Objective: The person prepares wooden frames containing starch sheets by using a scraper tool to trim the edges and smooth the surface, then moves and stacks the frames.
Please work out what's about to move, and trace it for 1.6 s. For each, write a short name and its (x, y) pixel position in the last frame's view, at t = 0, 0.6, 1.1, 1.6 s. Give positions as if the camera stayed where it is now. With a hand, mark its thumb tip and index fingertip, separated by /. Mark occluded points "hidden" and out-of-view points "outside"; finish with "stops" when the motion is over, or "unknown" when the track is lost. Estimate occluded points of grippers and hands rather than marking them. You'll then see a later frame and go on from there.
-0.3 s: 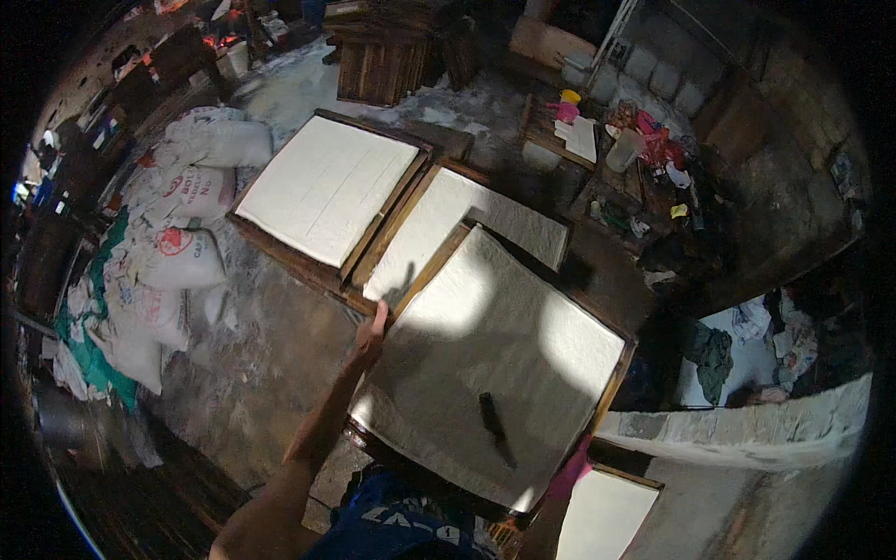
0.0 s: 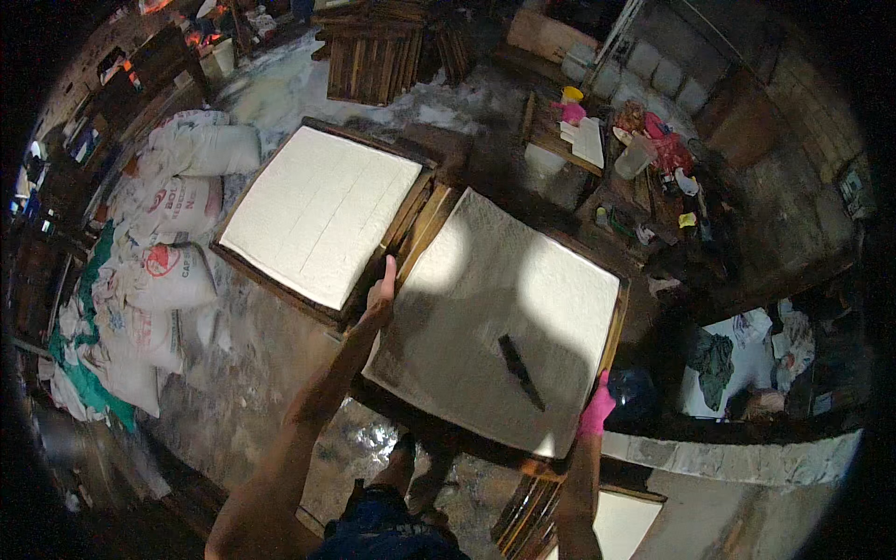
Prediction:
wooden frame with white starch sheet: (496, 328) (484, 293) (483, 294) (473, 300)
left hand: (387, 258)/(388, 284) (387, 239)/(393, 262) (337, 305)/(344, 292) (329, 320)/(333, 312)
right hand: (614, 372)/(601, 376) (585, 337)/(576, 364) (551, 406)/(551, 402) (520, 414)/(534, 405)

